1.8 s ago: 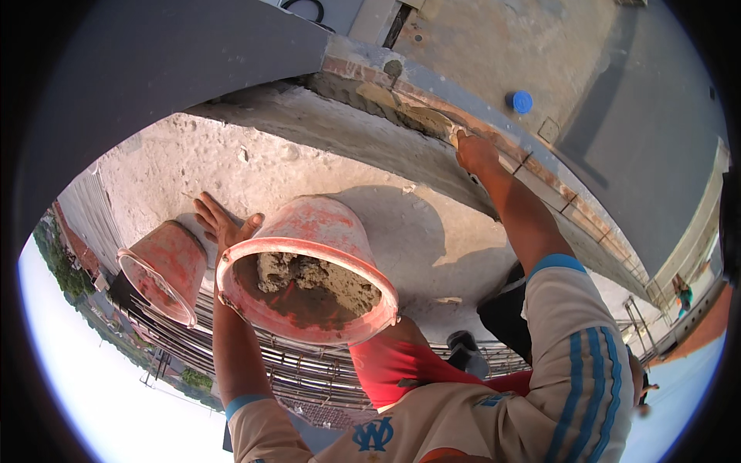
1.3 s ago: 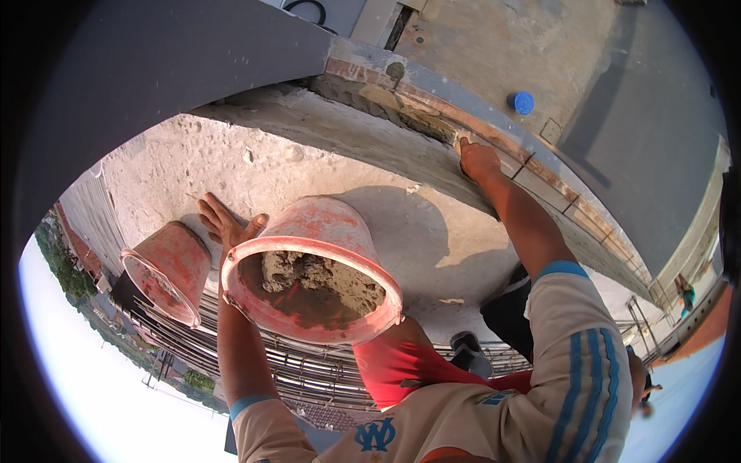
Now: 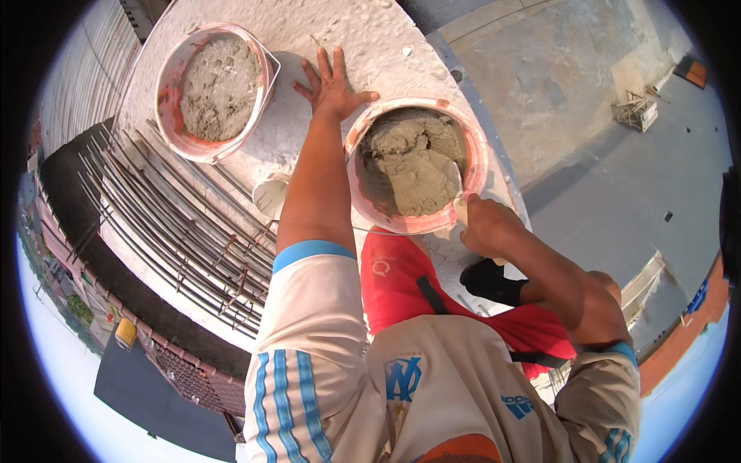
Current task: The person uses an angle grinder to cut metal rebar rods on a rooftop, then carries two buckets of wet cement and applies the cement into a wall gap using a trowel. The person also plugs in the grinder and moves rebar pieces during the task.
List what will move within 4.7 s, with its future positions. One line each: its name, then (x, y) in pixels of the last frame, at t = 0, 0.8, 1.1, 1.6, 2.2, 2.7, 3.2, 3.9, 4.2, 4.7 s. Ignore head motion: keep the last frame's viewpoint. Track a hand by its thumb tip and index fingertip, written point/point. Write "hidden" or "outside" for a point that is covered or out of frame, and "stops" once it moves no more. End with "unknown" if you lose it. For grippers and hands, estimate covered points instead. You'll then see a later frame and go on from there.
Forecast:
trowel with wooden handle: (438, 186) (414, 205) (418, 218) (519, 146) (479, 151) (486, 145) (485, 153) (488, 162) (476, 157) (469, 129)
left hand: (376, 99)/(336, 50) (370, 99)/(331, 49) (368, 100)/(326, 50) (353, 101)/(308, 54) (347, 102)/(300, 55) unknown
right hand: (470, 231)/(477, 211) (426, 255)/(428, 233) (459, 261)/(447, 238) (542, 190)/(540, 170) (488, 175)/(488, 170) (490, 169)/(491, 166) (490, 175)/(490, 173) (488, 167)/(490, 177) (483, 157)/(484, 170) (476, 135)/(479, 143)

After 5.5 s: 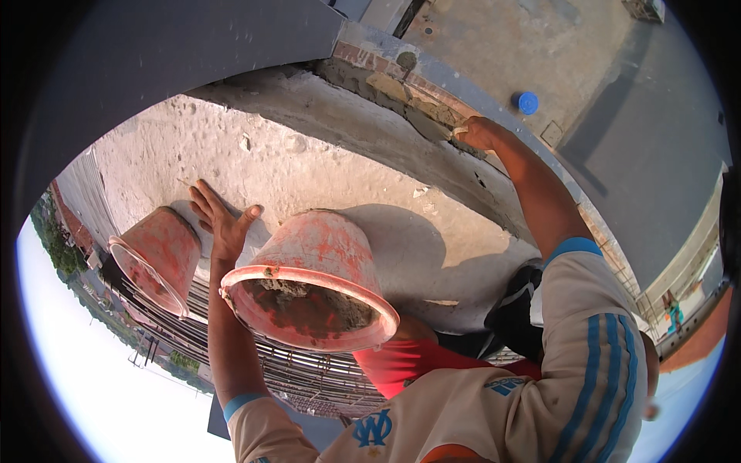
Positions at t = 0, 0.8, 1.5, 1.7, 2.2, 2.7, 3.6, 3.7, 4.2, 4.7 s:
trowel with wooden handle: (440, 130) (347, 86) (476, 141) (485, 156) (431, 111) (493, 150) (538, 179) (540, 199) (381, 272) (419, 271)
worn red bucket of wet cement: (310, 284) (310, 284) (310, 284) (310, 284) (310, 284) (310, 284) (310, 284) (310, 284) (376, 289) (381, 297)
right hand: (458, 136)/(468, 131) (359, 85)/(374, 89) (488, 160)/(491, 146) (497, 170)/(499, 156) (451, 128)/(451, 112) (513, 167)/(514, 154) (577, 206)/(583, 181) (588, 253)/(596, 220) (453, 281)/(446, 268) (459, 295)/(456, 274)

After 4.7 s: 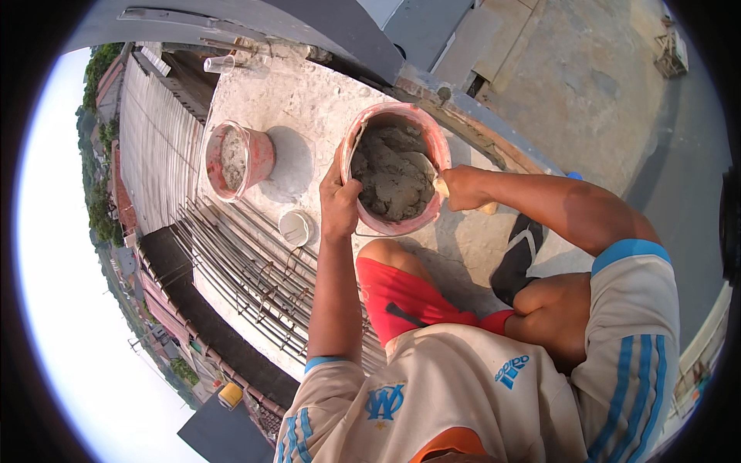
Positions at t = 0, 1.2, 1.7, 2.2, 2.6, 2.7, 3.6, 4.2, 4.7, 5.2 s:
trowel with wooden handle: (426, 174) (405, 178) (415, 194) (391, 206) (476, 157) (506, 148) (510, 104) (406, 194) (378, 205) (468, 143)
worn red bucket of wet cement: (395, 169) (390, 171) (395, 166) (385, 164) (326, 181) (321, 188) (339, 179) (378, 165) (345, 171) (293, 180)
left hand: (357, 185)/(356, 141) (346, 190)/(342, 150) (352, 180)/(347, 141) (331, 182)/(329, 146) (287, 194)/(287, 179) (286, 194)/(289, 184) (299, 186)/(297, 166) (334, 174)/(335, 139) (294, 186)/(295, 163) (244, 198)/(231, 194)
right hand: (456, 199)/(456, 188) (460, 195)/(457, 188) (460, 214)/(454, 199) (426, 237)/(425, 229) (516, 192)/(514, 186) (538, 182)/(535, 173) (536, 142)/(536, 126) (446, 219)/(438, 199) (426, 236)/(419, 226) (510, 178)/(503, 171)

